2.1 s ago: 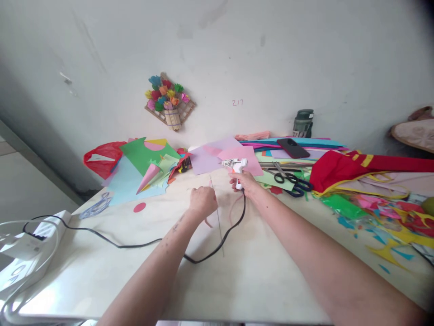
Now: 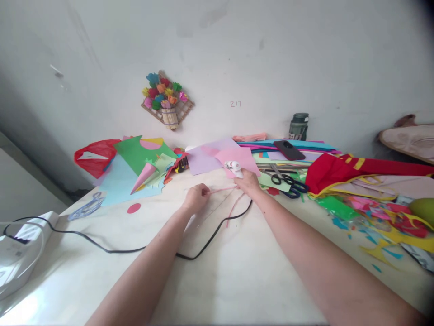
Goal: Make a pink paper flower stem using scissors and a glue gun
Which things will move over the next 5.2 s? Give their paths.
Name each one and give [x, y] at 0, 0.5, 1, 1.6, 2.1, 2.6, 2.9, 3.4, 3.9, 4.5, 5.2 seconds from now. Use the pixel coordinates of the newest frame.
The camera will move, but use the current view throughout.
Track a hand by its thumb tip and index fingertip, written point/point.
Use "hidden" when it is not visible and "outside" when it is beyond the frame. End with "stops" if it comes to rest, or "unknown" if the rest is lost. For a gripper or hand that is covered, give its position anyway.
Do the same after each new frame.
white hot glue gun: [235, 168] [237, 168] [235, 167] [232, 164] [233, 166] [220, 165] [214, 162] [188, 175] [189, 185] stops
narrow pink paper strip: [217, 190] [222, 191] [222, 192] [220, 188] [217, 188] [214, 189] [207, 191] [195, 195] [199, 194] [205, 191] [209, 190]
thin stem wire: [209, 213] [216, 205] [219, 202] [211, 210] [208, 210] [201, 216] [201, 216] [201, 216] [198, 218] [200, 220] [205, 215]
left hand: [208, 194]/[210, 192] [215, 196]/[213, 195] [215, 203]/[215, 201] [212, 195]/[210, 195] [206, 191]/[204, 191] [209, 181]/[204, 191] [217, 180]/[216, 182] [185, 186]/[182, 188] [181, 193]/[180, 190] [201, 193]/[203, 191] [198, 197]/[202, 196]
right hand: [236, 178]/[236, 174] [240, 177]/[241, 172] [241, 177]/[240, 170] [237, 176]/[234, 170] [237, 175]/[237, 170] [220, 175]/[217, 170] [208, 168]/[205, 168] [206, 193]/[207, 195] [205, 203]/[204, 200] [205, 203]/[204, 202] [219, 186]/[216, 183]

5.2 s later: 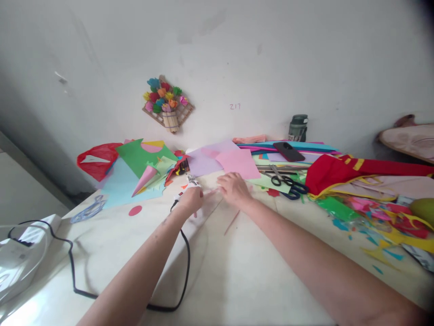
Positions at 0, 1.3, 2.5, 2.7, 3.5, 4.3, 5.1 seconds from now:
narrow pink paper strip: [210, 193] [220, 190] stops
left hand: [199, 199]/[202, 198] [203, 196]/[205, 199] [208, 194]/[209, 199] [207, 194]/[211, 193] stops
right hand: [220, 188]/[217, 185] [249, 180]/[246, 183] [234, 182]/[233, 183] [234, 182]/[232, 182] [240, 183]/[236, 186] stops

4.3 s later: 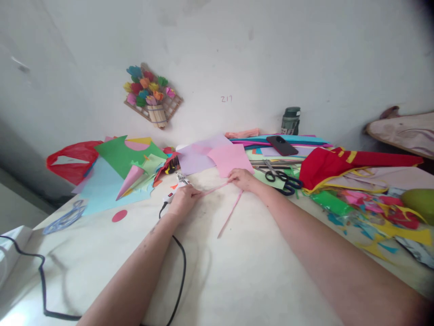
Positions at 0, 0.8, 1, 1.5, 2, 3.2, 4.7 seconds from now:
narrow pink paper strip: [214, 188] [214, 189] [213, 189] [214, 189] [214, 188] [212, 190] [214, 178]
right hand: [233, 181]/[227, 183] [234, 181]/[227, 183] [234, 181]/[227, 184] [234, 181]/[227, 183] [234, 181]/[227, 184] [226, 185]/[220, 187] [225, 173]/[225, 175]

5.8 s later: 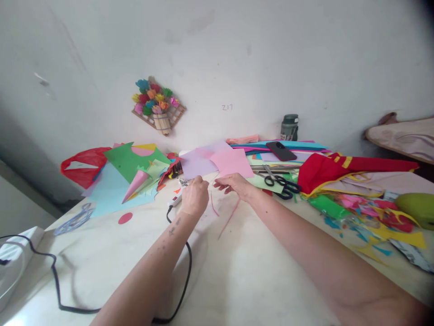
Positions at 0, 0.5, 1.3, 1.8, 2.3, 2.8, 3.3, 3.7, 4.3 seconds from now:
white hot glue gun: [182, 190] [182, 190] [182, 190] [179, 192] [190, 177] [227, 168] [225, 175] stops
narrow pink paper strip: [212, 201] [216, 183] [167, 150] [145, 170] [153, 178] [206, 190] [206, 195] [203, 194] [202, 193]
thin stem wire: hidden hidden [172, 176] [147, 213] [156, 221] hidden hidden hidden hidden
left hand: [205, 187]/[207, 189] [212, 186]/[213, 185] [176, 163]/[176, 166] [151, 183]/[152, 183] [160, 189]/[160, 190] [199, 202]/[198, 207] [195, 207]/[196, 203] [189, 202]/[189, 202] [188, 200]/[188, 205]
right hand: [217, 181]/[216, 184] [217, 179]/[216, 182] [195, 176]/[194, 179] [178, 193]/[185, 192] [189, 182]/[193, 185] [219, 176]/[223, 178] [219, 186]/[221, 185] [219, 188]/[222, 186] [221, 189]/[223, 188]

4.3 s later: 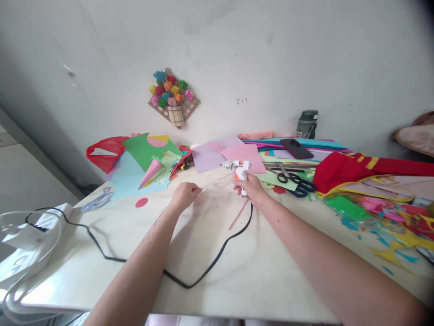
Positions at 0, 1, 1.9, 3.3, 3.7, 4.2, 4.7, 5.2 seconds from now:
white hot glue gun: [240, 169] [237, 176] [237, 177] [235, 177] [236, 177] [237, 176] [237, 176] [240, 172]
left hand: [200, 190]/[199, 194] [203, 192]/[204, 193] [204, 195]/[210, 194] [204, 193]/[210, 191] [204, 192]/[209, 192] [205, 188]/[206, 185] [204, 190]/[203, 191] [203, 188]/[201, 193]
right hand: [233, 181]/[235, 180] [235, 186]/[237, 187] [237, 189]/[239, 189] [231, 184]/[235, 186] [232, 184]/[238, 188] [232, 183]/[238, 189] [232, 183]/[237, 186] [234, 177]/[237, 184]

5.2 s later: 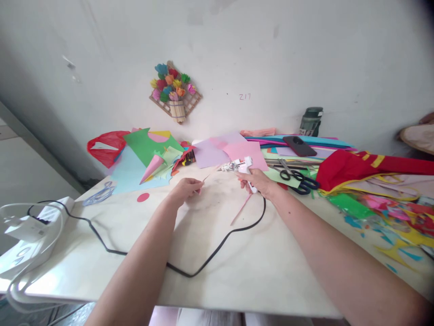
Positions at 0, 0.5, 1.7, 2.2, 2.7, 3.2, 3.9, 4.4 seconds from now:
narrow pink paper strip: [209, 176] [208, 178] [209, 179] [212, 179] [214, 176] [212, 167] [213, 182] [212, 183]
left hand: [205, 184]/[203, 189] [205, 188]/[204, 191] [199, 186]/[200, 188] [199, 187]/[205, 183] [206, 184]/[206, 182] [199, 178]/[199, 178] [204, 185]/[205, 184] [200, 186]/[202, 190]

